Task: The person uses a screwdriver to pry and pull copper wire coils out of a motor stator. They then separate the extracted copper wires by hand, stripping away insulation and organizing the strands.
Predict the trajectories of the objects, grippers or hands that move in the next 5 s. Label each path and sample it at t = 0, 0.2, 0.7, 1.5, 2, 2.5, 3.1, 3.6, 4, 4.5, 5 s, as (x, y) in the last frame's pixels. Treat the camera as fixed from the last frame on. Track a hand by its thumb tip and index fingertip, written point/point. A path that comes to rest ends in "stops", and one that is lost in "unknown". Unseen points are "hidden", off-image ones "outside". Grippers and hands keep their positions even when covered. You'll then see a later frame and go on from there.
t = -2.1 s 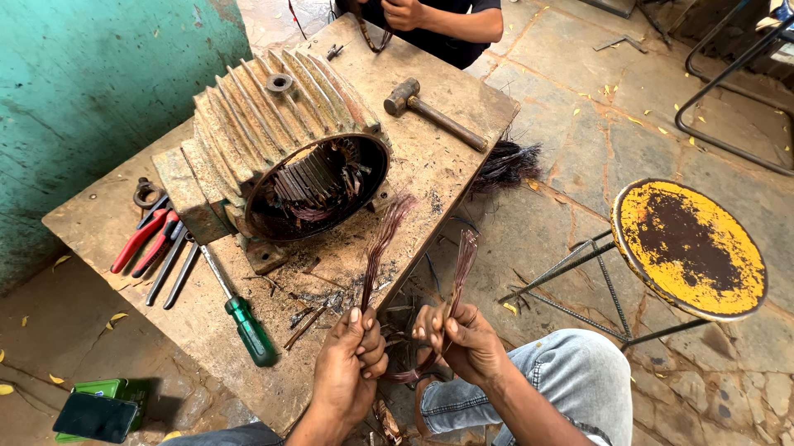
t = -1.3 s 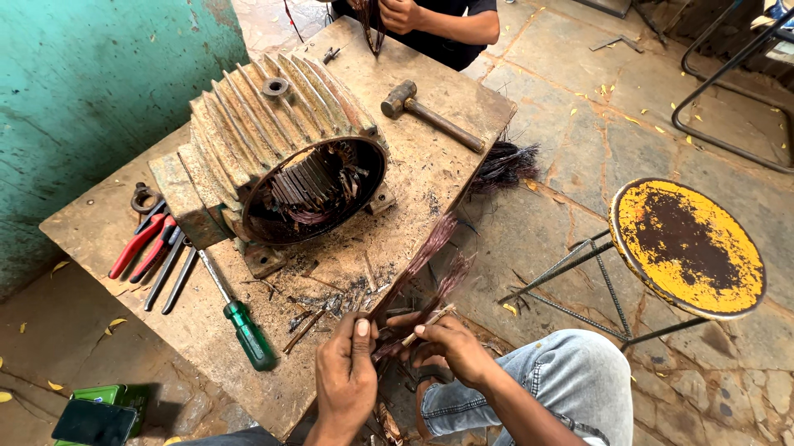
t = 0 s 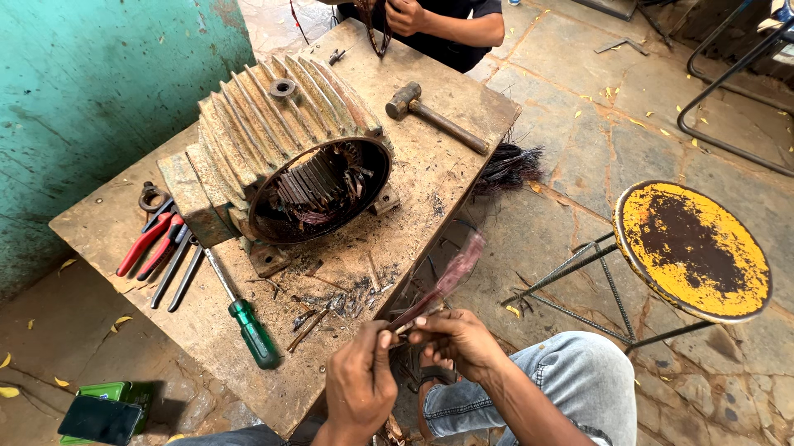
bundle of reddish copper wire strands: (428, 304) (432, 303) (430, 310) (427, 308) (405, 292) (394, 279) (408, 297) (442, 324) (450, 329) (451, 323) (445, 327)
left hand: (383, 332)/(389, 335) (389, 334)/(395, 335) (391, 338)/(394, 329) (379, 328)/(387, 330) (366, 317)/(378, 326) (364, 315)/(383, 324) (392, 327)/(405, 344) (423, 345)/(433, 354) (425, 351)/(436, 341) (436, 360)/(436, 360) (425, 351)/(433, 369)
right hand: (423, 322)/(420, 330) (428, 315)/(427, 322) (412, 329)/(406, 342) (401, 335)/(397, 330) (444, 291)/(474, 263) (433, 308)/(426, 303) (440, 297)/(425, 309) (465, 288)/(434, 285) (483, 284)/(453, 284) (450, 308)/(437, 320) (453, 295)/(440, 295)

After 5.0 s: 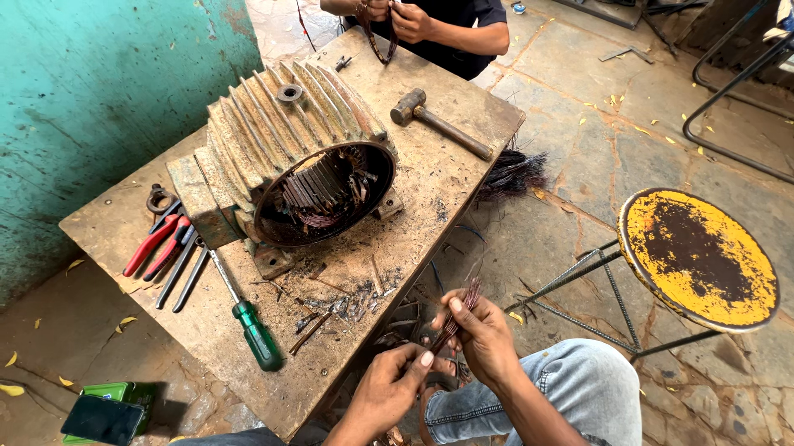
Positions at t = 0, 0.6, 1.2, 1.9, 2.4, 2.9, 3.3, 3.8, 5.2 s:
left hand: (428, 356)/(435, 374) (420, 349)/(418, 352) (417, 363)/(424, 347) (427, 353)/(438, 359) (427, 357)/(439, 352) (423, 356)/(434, 355) (418, 356)/(430, 358) (419, 361)/(424, 350) (427, 356)/(436, 361)
right hand: (456, 301)/(443, 300) (456, 302)/(438, 291) (477, 292)/(464, 291) (451, 309)/(436, 302) (468, 299)/(450, 287) (465, 296)/(452, 292) (475, 290)/(453, 288) (466, 291)/(454, 293) (449, 299)/(437, 290)

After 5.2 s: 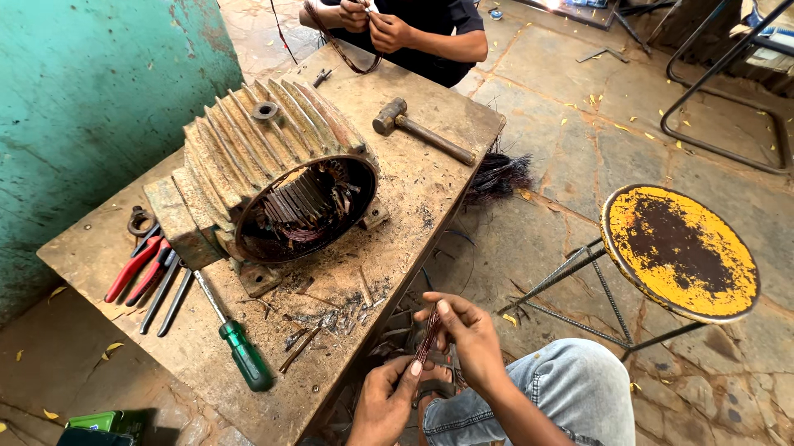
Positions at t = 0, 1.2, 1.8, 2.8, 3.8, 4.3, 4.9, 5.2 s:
bundle of reddish copper wire strands: (428, 339) (422, 342) (421, 344) (414, 333) (415, 335) (406, 330) stops
left hand: (420, 366)/(429, 370) (412, 348)/(428, 372) (410, 349)/(425, 374) (410, 352)/(416, 362) (417, 357)/(416, 364) (406, 350)/(408, 355) stops
right hand: (439, 307)/(427, 298) (430, 321)/(424, 302) (425, 324)/(422, 306) (432, 321)/(425, 318) (429, 325)/(426, 325) stops

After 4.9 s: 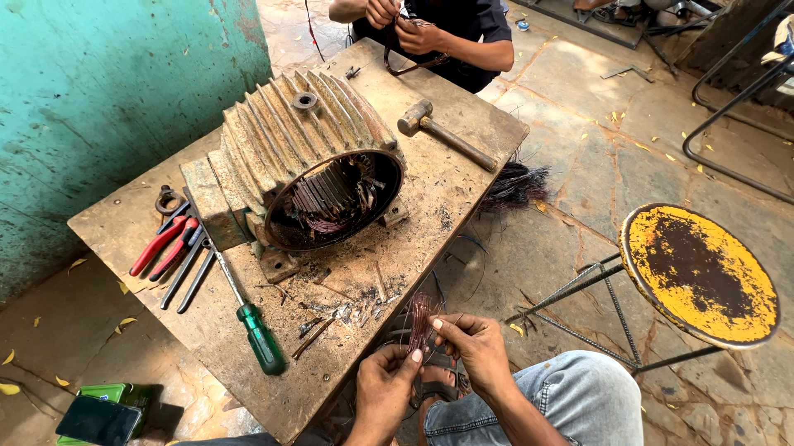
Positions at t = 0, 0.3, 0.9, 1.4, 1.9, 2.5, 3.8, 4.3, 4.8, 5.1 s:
left hand: (417, 353)/(417, 359) (414, 350)/(417, 356) (416, 353)/(416, 357) (411, 347)/(412, 351) (417, 350)/(417, 352) (416, 348)/(417, 350) (418, 341)/(422, 339) stops

